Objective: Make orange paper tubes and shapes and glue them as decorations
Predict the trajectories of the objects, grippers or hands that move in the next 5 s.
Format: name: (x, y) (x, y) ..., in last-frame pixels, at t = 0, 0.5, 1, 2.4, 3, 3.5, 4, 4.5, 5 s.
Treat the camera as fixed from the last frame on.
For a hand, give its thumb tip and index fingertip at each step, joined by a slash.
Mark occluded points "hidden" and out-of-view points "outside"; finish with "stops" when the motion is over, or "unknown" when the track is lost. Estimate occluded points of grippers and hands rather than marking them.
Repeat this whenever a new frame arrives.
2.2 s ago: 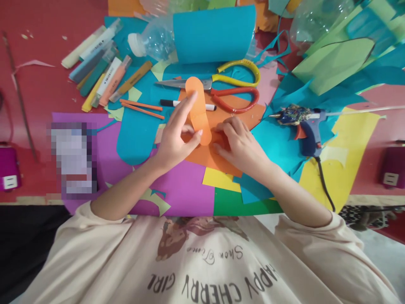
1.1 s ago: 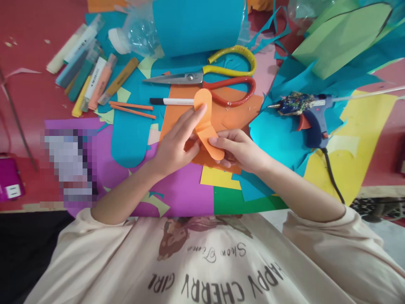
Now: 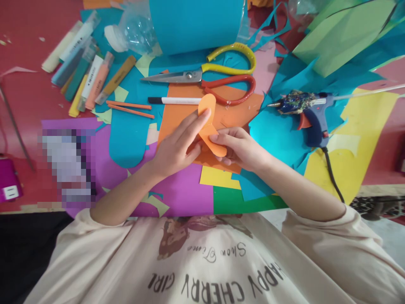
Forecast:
long rounded orange paper strip: (208, 127) (209, 127) (209, 126) (214, 132) (209, 126) (210, 126) (212, 127) (206, 143) (210, 147)
left hand: (201, 145)/(212, 112) (200, 142)/(212, 112) (201, 142)/(212, 112) (205, 147)/(218, 121) (204, 144)/(214, 113) (201, 143)/(213, 114) (188, 122)/(192, 112) (206, 137)/(208, 132) (209, 139)/(207, 136)
right hand: (204, 137)/(215, 152) (206, 133)/(216, 150) (206, 133)/(217, 150) (204, 134)/(216, 155) (206, 136)/(213, 152) (207, 135)/(214, 150) (208, 132)/(225, 145) (211, 141)/(213, 148) (211, 143)/(210, 151)

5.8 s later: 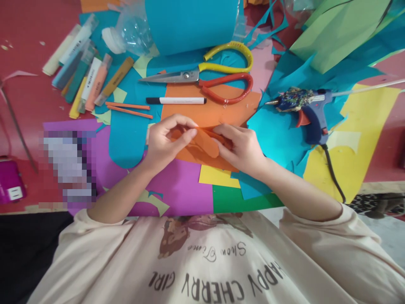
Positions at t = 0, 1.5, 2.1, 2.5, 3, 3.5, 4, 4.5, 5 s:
left hand: (196, 129)/(196, 129) (204, 140)/(199, 147) (206, 141)/(199, 146) (203, 139)/(199, 143) (205, 141)/(200, 146) (207, 144)/(202, 149) (205, 141)/(201, 146) (203, 138)/(198, 142) (179, 120)/(190, 127)
right hand: (208, 139)/(209, 142) (204, 140)/(209, 142) (202, 140)/(207, 144) (202, 140)/(206, 143) (200, 145)/(203, 150) (202, 144)/(203, 150) (201, 143)/(203, 148) (207, 138)/(210, 141) (207, 136)/(211, 140)

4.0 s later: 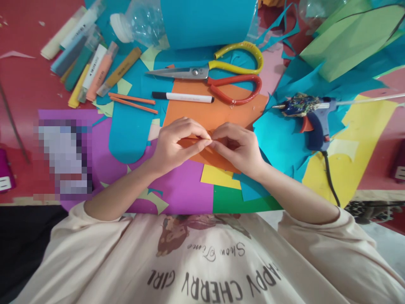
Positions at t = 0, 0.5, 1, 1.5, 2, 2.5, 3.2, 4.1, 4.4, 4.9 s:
left hand: (212, 140)/(207, 145) (209, 137)/(204, 141) (189, 117)/(197, 125) (213, 146)/(214, 111) (215, 145)/(213, 114) (215, 141)/(209, 112) (213, 139)/(207, 108) (210, 138)/(208, 117) (208, 134)/(205, 115) (196, 118)/(192, 128)
right hand: (207, 142)/(208, 147) (214, 137)/(216, 140) (214, 135)/(217, 139) (210, 140)/(213, 142) (211, 142)/(214, 146) (213, 136)/(216, 143) (213, 138)/(217, 143) (211, 138)/(214, 144) (211, 136)/(215, 142) (220, 129)/(224, 135)

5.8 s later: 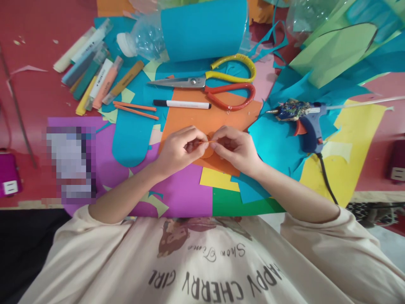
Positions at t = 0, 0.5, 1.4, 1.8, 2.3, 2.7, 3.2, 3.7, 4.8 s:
long rounded orange paper strip: (208, 148) (206, 150) (208, 153) (207, 152) (206, 152) (206, 151) (203, 151) (154, 128) (141, 132)
orange paper sheet: (211, 127) (211, 127) (211, 127) (211, 127) (211, 127) (211, 127) (211, 127) (211, 127) (196, 133)
white marker with black cap: (182, 104) (182, 104) (182, 104) (182, 104) (182, 104) (182, 104) (182, 104) (182, 104) (181, 89)
left hand: (208, 143)/(203, 149) (207, 144)/(202, 150) (207, 143)/(205, 146) (205, 144)/(206, 147) (202, 143)/(205, 148) (204, 142)/(206, 144) (203, 144)/(207, 143) (150, 110)/(161, 114) (185, 113)/(198, 104)
right hand: (206, 144)/(210, 147) (207, 143)/(212, 147) (207, 145)/(214, 146) (210, 141)/(212, 148) (210, 139)/(211, 150) (208, 140)/(211, 149) (208, 145)/(210, 150) (199, 162)/(197, 151) (194, 172)/(193, 137)

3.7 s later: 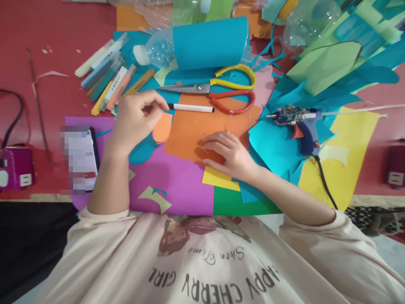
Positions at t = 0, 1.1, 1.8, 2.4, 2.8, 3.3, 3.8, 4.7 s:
long rounded orange paper strip: (162, 127) (149, 132) stops
orange paper sheet: (211, 131) (200, 133) (221, 146) (198, 164) (198, 160) (207, 154) (210, 153) (210, 158)
white marker with black cap: (188, 107) (187, 94) stops
left hand: (159, 112)/(169, 115) (190, 115)/(202, 108) (169, 91)/(192, 101) (183, 129)/(193, 113) (177, 128)/(183, 116) (210, 181)/(222, 170) (221, 177)/(233, 160) (214, 171)/(221, 148)
right hand: (202, 161)/(200, 151) (197, 171)/(197, 138) (250, 139)/(253, 148) (256, 146)/(255, 146) (234, 146)/(231, 137) (244, 132)/(234, 132) (241, 138)/(230, 126) (233, 154)/(227, 146)

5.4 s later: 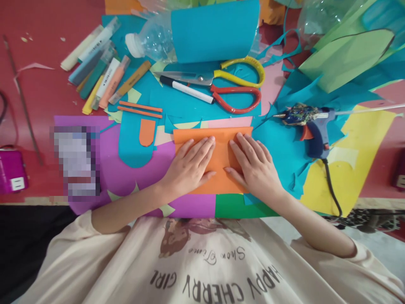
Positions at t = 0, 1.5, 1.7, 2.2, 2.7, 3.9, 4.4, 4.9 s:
right hand: (225, 168)/(228, 141) (223, 171)/(230, 146) (223, 171)/(231, 147) (223, 171)/(231, 146) (224, 172)/(230, 146) (224, 172)/(230, 147) (223, 174)/(228, 150) (222, 175)/(229, 152)

